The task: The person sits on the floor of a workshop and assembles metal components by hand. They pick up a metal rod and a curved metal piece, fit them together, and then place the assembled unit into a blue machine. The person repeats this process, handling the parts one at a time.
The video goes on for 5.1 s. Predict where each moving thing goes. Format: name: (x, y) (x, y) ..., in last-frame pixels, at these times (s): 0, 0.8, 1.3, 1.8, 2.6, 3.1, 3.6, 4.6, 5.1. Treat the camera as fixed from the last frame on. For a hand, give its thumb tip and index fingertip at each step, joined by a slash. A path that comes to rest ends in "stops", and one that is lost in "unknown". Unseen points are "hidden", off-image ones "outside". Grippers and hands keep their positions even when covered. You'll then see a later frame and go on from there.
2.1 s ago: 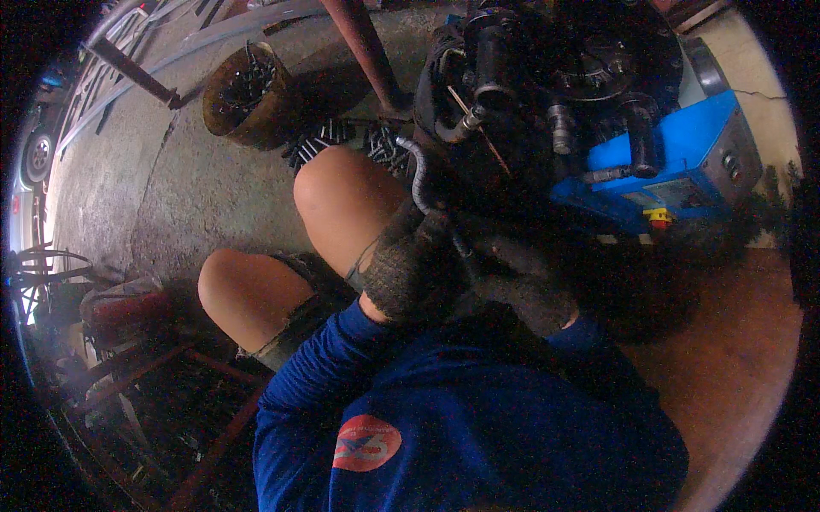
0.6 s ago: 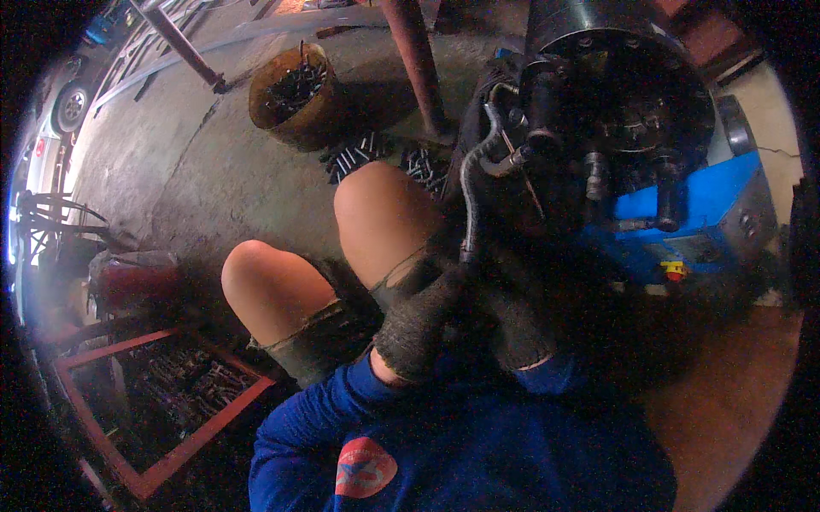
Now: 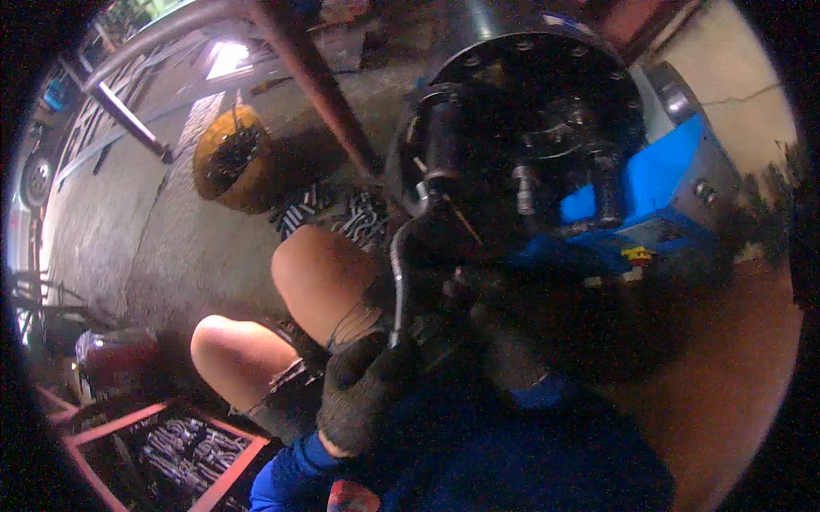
curved ribbed metal rod: (398, 250) (523, 209) (537, 155) (537, 116) hidden hidden hidden hidden hidden
left hand: (399, 358)/(408, 348) (507, 299)/(523, 264) (554, 240)/(564, 193) (567, 181)/(569, 137) (520, 137)/(518, 118) (504, 253)/(508, 206) (217, 249)/(221, 233) (228, 226)/(231, 222) (226, 224)/(230, 220)
right hand: (468, 319)/(450, 293) (607, 266)/(600, 243) (629, 260)/(618, 243) (619, 249)/(609, 248) (641, 266)/(642, 248) (674, 214)/(702, 187) (688, 222)/(703, 199) (689, 213)/(703, 194) (690, 206)/(703, 189)

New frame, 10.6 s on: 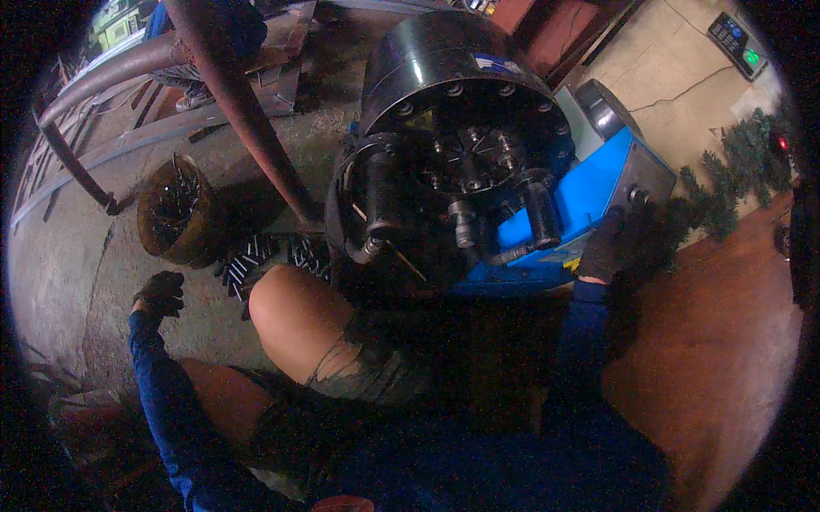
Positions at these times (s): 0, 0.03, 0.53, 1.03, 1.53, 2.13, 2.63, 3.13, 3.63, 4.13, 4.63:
left hand: (174, 276)/(176, 276) (174, 276)/(177, 276) (169, 277)/(174, 274) (171, 275)/(175, 275) (167, 264)/(172, 261) (477, 276)/(496, 241) (495, 188)/(496, 183) (506, 229)/(510, 182) (501, 246)/(502, 203) (475, 175)/(510, 184) (460, 191)/(486, 197)

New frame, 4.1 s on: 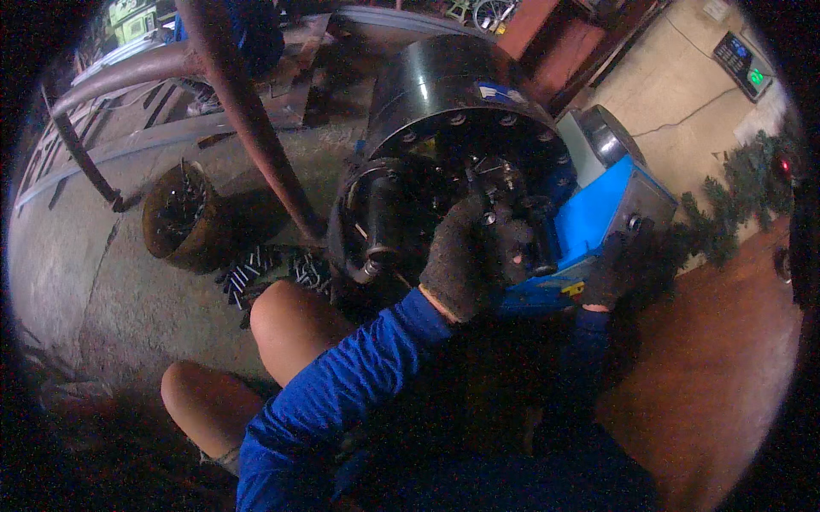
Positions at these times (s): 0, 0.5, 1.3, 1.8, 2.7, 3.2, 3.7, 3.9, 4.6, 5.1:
curved ribbed metal rod: (473, 189) (472, 197) (468, 252) (359, 205) (255, 200) (241, 209) (217, 134) (190, 128) (190, 175) (189, 172)
short dark metal sleeve: hidden hidden (482, 336) (357, 317) (210, 271) (215, 259) (181, 177) (170, 168) hidden hidden
left hand: (475, 197)/(509, 207) (459, 212)/(484, 219) (482, 339)/(499, 336) (347, 331)/(366, 314) (229, 284)/(220, 267) (178, 277)/(171, 260) (138, 300)/(130, 292) (137, 300)/(129, 294) (136, 293)/(131, 293) (139, 294)/(135, 296)
right hand: (618, 237)/(631, 220) (617, 238)/(623, 225) (619, 239)/(631, 223) (628, 236)/(618, 216) (229, 224)/(229, 206) (230, 228)/(233, 224) (199, 140)/(208, 135) (178, 158)/(180, 138) (193, 175)/(198, 164) (194, 176)/(197, 169)

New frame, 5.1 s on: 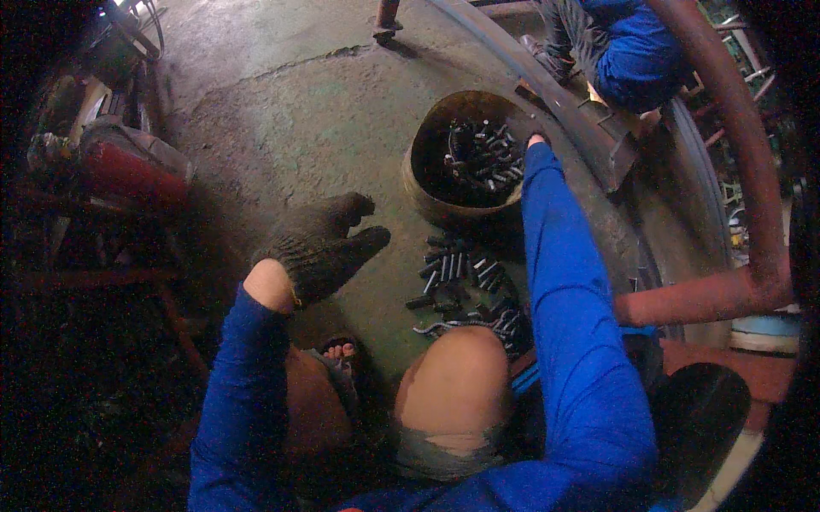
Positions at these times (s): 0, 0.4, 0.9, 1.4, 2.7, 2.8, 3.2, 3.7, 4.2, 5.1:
curved ribbed metal rod: (512, 122) (514, 120) (487, 126) hidden hidden hidden hidden hidden hidden hidden
curved ribbed metal rod: hidden hidden hidden hidden hidden hidden hidden (557, 213) (517, 214) (527, 258)
short dark metal sleeve: hidden hidden hidden hidden hidden hidden hidden (653, 289) (630, 312) (612, 310)
left hand: (381, 236)/(361, 211) (401, 238)/(379, 208) (410, 245)/(387, 214) (393, 260)/(379, 223) (383, 276)/(374, 244) (367, 262)/(375, 245) (401, 264)/(407, 248) (555, 246)/(559, 230) (524, 255)/(528, 230) (554, 277)/(561, 251)
right hand: (502, 120)/(507, 114) (543, 99)/(546, 100) (501, 118)/(504, 110) (556, 224)/(561, 215) (451, 315)/(454, 305) (454, 314)/(457, 303) (486, 284)/(489, 271) (589, 273)/(600, 240) (612, 324)/(631, 304) (625, 328)/(626, 310)

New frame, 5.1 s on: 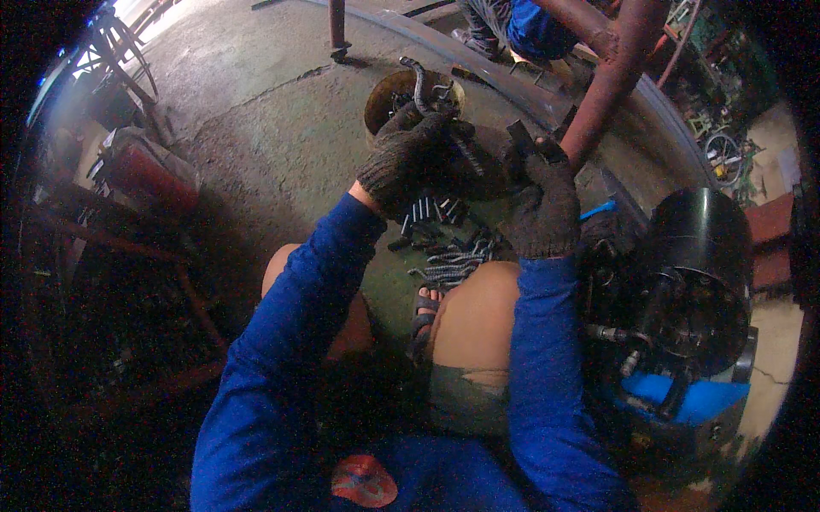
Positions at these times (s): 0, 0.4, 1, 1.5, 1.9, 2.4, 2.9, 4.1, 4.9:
curved ribbed metal rod: (425, 109) (417, 102) (411, 98) (412, 97) (413, 98) (412, 98) (412, 96) (414, 109) (418, 111)
short dark metal sleeve: (520, 137) (501, 145) (478, 147) (481, 154) (476, 148) (475, 147) (477, 152) (482, 159) (486, 156)
left hand: (446, 112)/(454, 104) (431, 100)/(449, 89) (425, 102)/(443, 89) (426, 100)/(436, 88) (423, 95)/(437, 89) (428, 101)/(438, 91) (430, 112)/(439, 87) (433, 110)/(446, 98) (434, 113)/(440, 102)
right hand: (541, 147)/(535, 135) (519, 155)/(508, 141) (495, 154)/(486, 133) (507, 146)/(486, 137) (499, 156)/(487, 134) (494, 152)/(483, 132) (516, 137)/(480, 133) (525, 134)/(479, 133) (526, 136)/(481, 133)

